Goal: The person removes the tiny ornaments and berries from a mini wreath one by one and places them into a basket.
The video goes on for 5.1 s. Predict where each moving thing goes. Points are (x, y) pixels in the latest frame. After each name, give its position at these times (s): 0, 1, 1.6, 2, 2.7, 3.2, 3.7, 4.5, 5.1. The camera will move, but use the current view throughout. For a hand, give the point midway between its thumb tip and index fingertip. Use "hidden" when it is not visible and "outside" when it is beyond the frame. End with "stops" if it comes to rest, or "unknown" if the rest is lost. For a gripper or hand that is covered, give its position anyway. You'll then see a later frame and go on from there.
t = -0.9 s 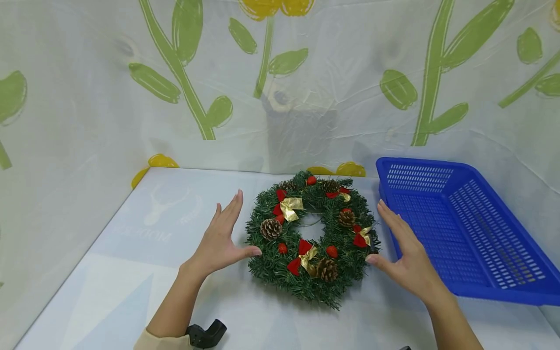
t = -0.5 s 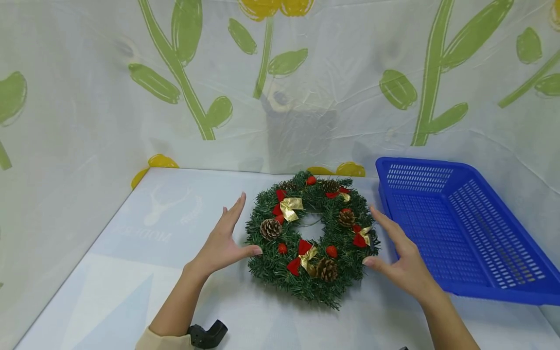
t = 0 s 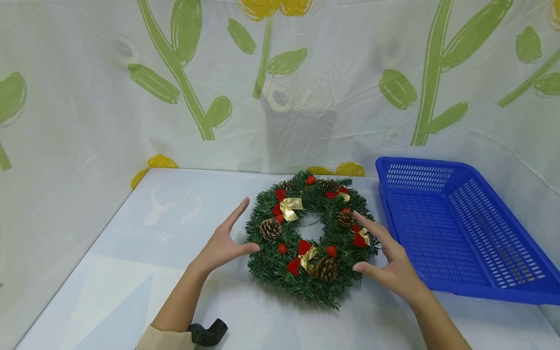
left hand: (252, 223) (252, 228) (255, 235) stops
right hand: (354, 243) (334, 257) (326, 264) (324, 265) (322, 271) (322, 273) (320, 273) (323, 272) (321, 279)

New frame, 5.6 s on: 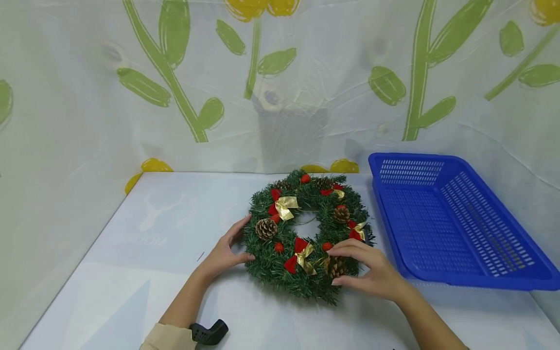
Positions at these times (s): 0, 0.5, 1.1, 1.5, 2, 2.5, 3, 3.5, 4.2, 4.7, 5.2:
brown pine cone: (336, 267) (344, 261) (353, 255) (360, 248) (367, 236) (382, 220) (394, 203) (401, 188) (409, 185) (414, 185) (411, 181)
right hand: (329, 270) (338, 266) (348, 258) (354, 252) (361, 239) (379, 224) (392, 207) (402, 188) (407, 184) (412, 185) (411, 180)

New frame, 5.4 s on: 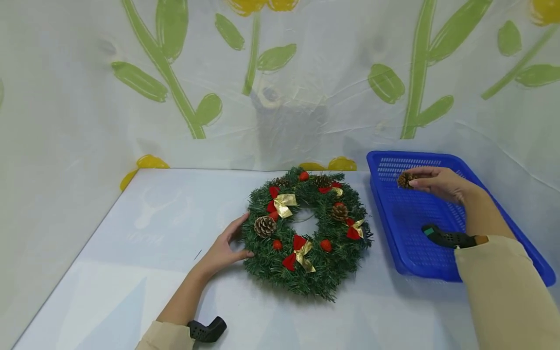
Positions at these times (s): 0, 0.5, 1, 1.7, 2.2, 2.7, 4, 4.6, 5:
brown pine cone: (405, 181) (397, 181) (394, 183) (390, 186) stops

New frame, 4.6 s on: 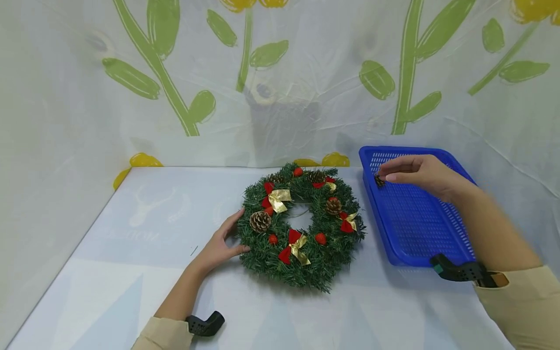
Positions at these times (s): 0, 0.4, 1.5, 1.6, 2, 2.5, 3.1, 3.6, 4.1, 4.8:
small red berry: (320, 238) (320, 238) (320, 238) (320, 238) (320, 238) (320, 237) (321, 235) (320, 227) (330, 206) (343, 180)
right hand: (383, 174) (362, 189) (317, 232) (316, 233) (316, 239) (316, 241) (315, 239) (316, 230) (325, 209) (339, 183)

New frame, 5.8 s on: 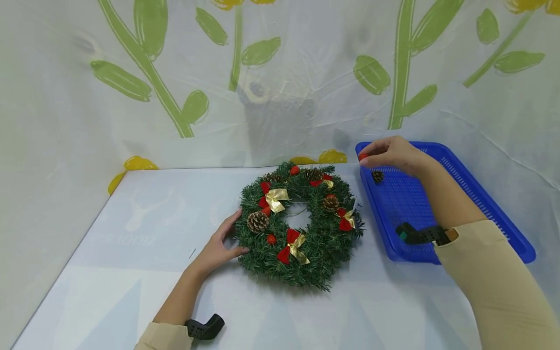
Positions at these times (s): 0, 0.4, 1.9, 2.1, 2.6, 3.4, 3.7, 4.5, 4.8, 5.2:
small red berry: (363, 157) (377, 151) (386, 185) stops
right hand: (360, 160) (372, 155) (386, 186) (385, 188) (385, 186) (379, 163) (380, 158) (372, 157) (361, 156) (338, 161)

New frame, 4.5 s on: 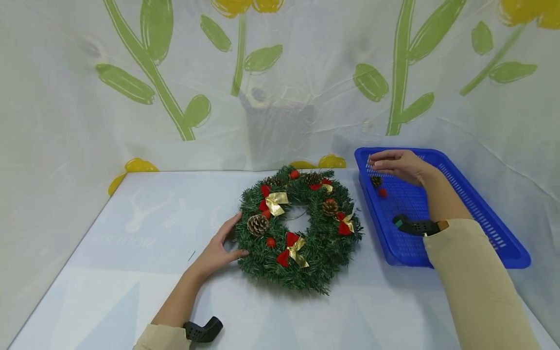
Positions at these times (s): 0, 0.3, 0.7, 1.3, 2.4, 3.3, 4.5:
brown pine cone: (330, 207) (330, 207) (330, 207) (330, 207) (329, 207) (329, 201) (343, 181)
right hand: (371, 162) (360, 160) (338, 165) (328, 187) (327, 206) (328, 200) (343, 181)

